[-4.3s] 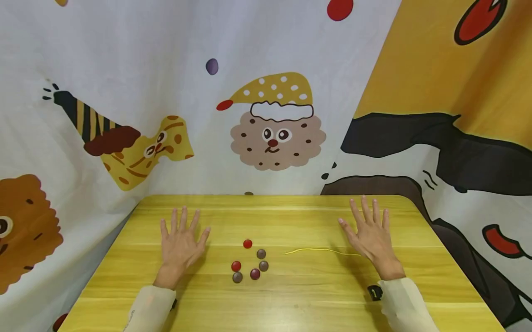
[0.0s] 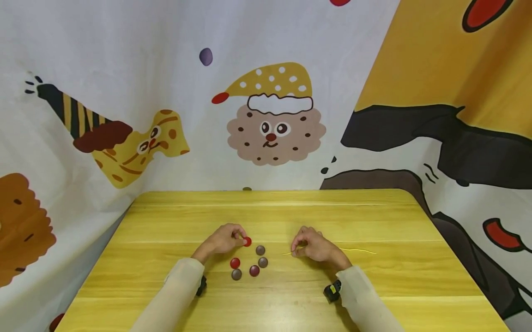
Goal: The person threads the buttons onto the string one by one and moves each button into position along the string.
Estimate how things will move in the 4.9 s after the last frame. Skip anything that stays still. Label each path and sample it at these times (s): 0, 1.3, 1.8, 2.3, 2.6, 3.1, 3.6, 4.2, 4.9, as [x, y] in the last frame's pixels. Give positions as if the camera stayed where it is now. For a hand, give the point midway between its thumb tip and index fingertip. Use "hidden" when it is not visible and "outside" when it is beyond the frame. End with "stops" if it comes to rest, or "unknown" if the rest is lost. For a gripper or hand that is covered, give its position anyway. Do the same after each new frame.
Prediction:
red button: [248, 242] [247, 240] [246, 238] [246, 233] [246, 231] [249, 228] [255, 226] [259, 225] [263, 227]
yellow string: [346, 249] [347, 253] [345, 253] [345, 252] [343, 253] [339, 255] [338, 252] [334, 250] [330, 251]
left hand: [246, 243] [245, 242] [245, 239] [245, 235] [245, 232] [247, 230] [254, 228] [257, 228] [262, 229]
right hand: [293, 255] [295, 247] [293, 244] [292, 240] [292, 236] [289, 232] [288, 229] [285, 228] [280, 229]

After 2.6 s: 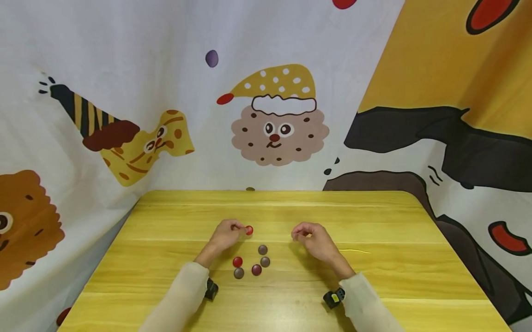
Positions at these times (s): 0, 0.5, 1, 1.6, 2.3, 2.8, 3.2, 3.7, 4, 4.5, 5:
red button: [249, 231] [252, 227] [258, 226] [262, 224] [265, 226] [268, 226] [268, 226] [269, 228] stops
yellow string: [344, 250] [340, 250] [339, 249] [335, 249] [331, 248] [330, 249] [328, 248] stops
left hand: [247, 232] [250, 229] [257, 228] [260, 227] [265, 229] [266, 228] [267, 229] [268, 231] stops
right hand: [294, 236] [292, 232] [290, 229] [288, 228] [282, 228] [280, 230] [279, 231] stops

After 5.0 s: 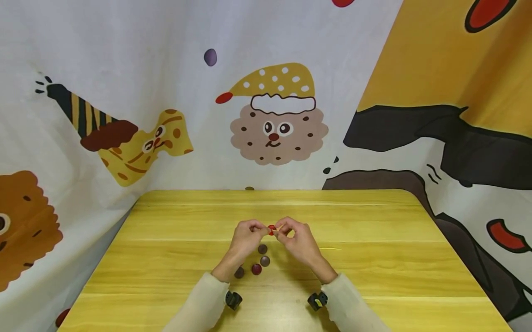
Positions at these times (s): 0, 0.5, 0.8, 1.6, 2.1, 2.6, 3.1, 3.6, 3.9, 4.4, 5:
red button: [272, 230] [272, 231] [272, 231] [273, 233] [273, 234] [275, 235] [276, 235] [279, 235] [281, 235] [287, 236] [296, 239]
yellow string: [324, 248] [323, 247] [321, 248] [321, 249] [321, 248] [322, 248] [322, 249] [284, 251] [274, 233] [278, 234] [285, 236]
right hand: [276, 233] [273, 234] [271, 235] [273, 236] [274, 236] [276, 238] [276, 239] [278, 239] [281, 239] [287, 240] [297, 244]

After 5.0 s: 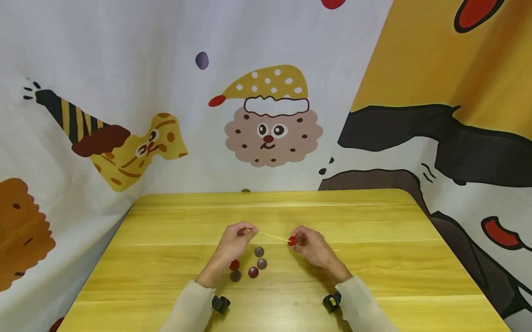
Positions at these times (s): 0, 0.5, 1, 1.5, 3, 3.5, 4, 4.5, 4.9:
red button: [293, 241] [296, 244] [301, 247] [303, 247] [305, 246] [304, 247] hidden hidden hidden
yellow string: [281, 238] [284, 241] [289, 243] [290, 244] [291, 242] [290, 242] [287, 246] [285, 246] [265, 235]
right hand: [293, 245] [297, 248] [302, 251] [304, 252] [306, 251] [306, 250] [300, 245] [280, 235] [271, 236]

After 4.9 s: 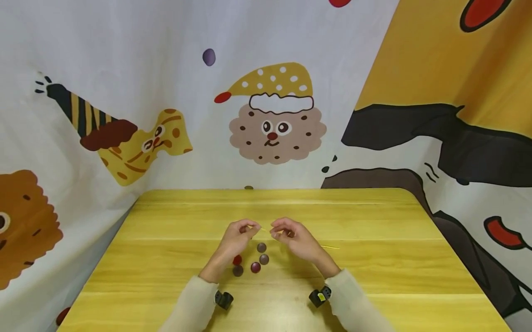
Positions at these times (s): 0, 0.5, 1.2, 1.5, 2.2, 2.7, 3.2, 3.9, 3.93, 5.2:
yellow string: [268, 231] [275, 243] [277, 244] [280, 250] [285, 251] [284, 254] stops
left hand: [261, 228] [262, 228] [262, 231] [263, 232] [261, 240] [261, 242] [264, 246] stops
right hand: [274, 232] [270, 237] [271, 239] [273, 240] [276, 241] [278, 244] stops

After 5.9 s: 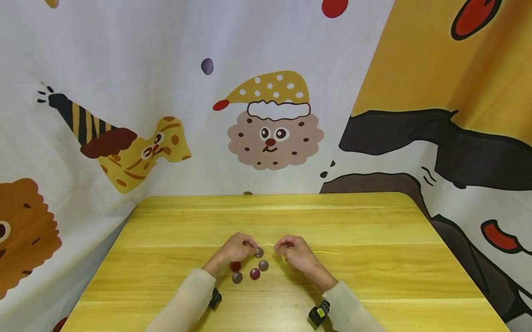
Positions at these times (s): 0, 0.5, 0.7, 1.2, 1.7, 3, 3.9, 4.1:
yellow string: [284, 259] [285, 258] [285, 258] [285, 256] [286, 254] [290, 241] stops
gray-brown button: [258, 252] [258, 250] [258, 249] [257, 244] [256, 234] [263, 235] stops
left hand: [259, 252] [258, 250] [258, 249] [256, 245] [255, 234] [262, 234] stops

